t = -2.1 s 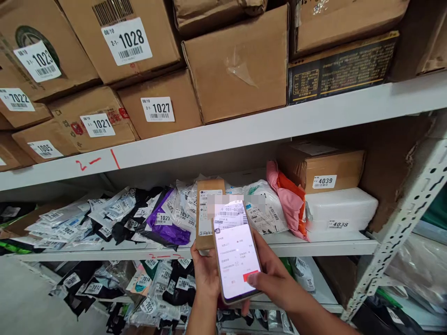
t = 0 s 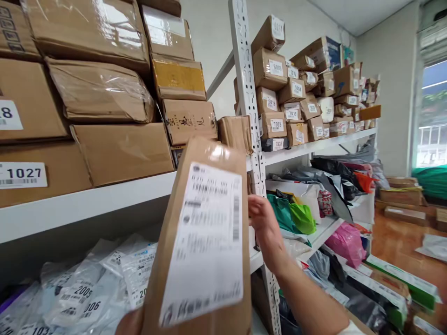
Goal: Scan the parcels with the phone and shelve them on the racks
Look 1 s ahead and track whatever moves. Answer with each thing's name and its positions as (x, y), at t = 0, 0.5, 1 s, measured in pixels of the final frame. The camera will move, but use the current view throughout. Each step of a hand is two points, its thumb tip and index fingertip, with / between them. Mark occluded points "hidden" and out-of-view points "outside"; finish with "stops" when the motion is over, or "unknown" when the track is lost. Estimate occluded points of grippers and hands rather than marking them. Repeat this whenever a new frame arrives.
small flat cardboard box with white label: hidden (246, 86) (226, 97)
right hand: (251, 221)/(245, 202) (244, 113)/(269, 94) (222, 92)/(238, 84)

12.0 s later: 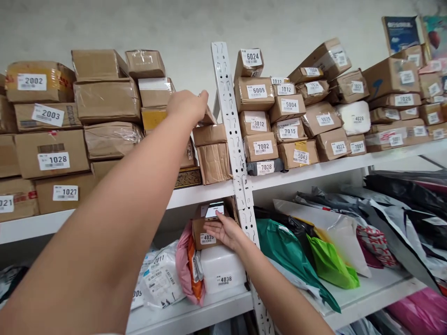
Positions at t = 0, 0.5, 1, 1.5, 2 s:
smartphone: (214, 211) (216, 212) outside outside outside
right hand: (217, 211)/(211, 216) (224, 210)/(213, 206) outside/(216, 326) outside outside

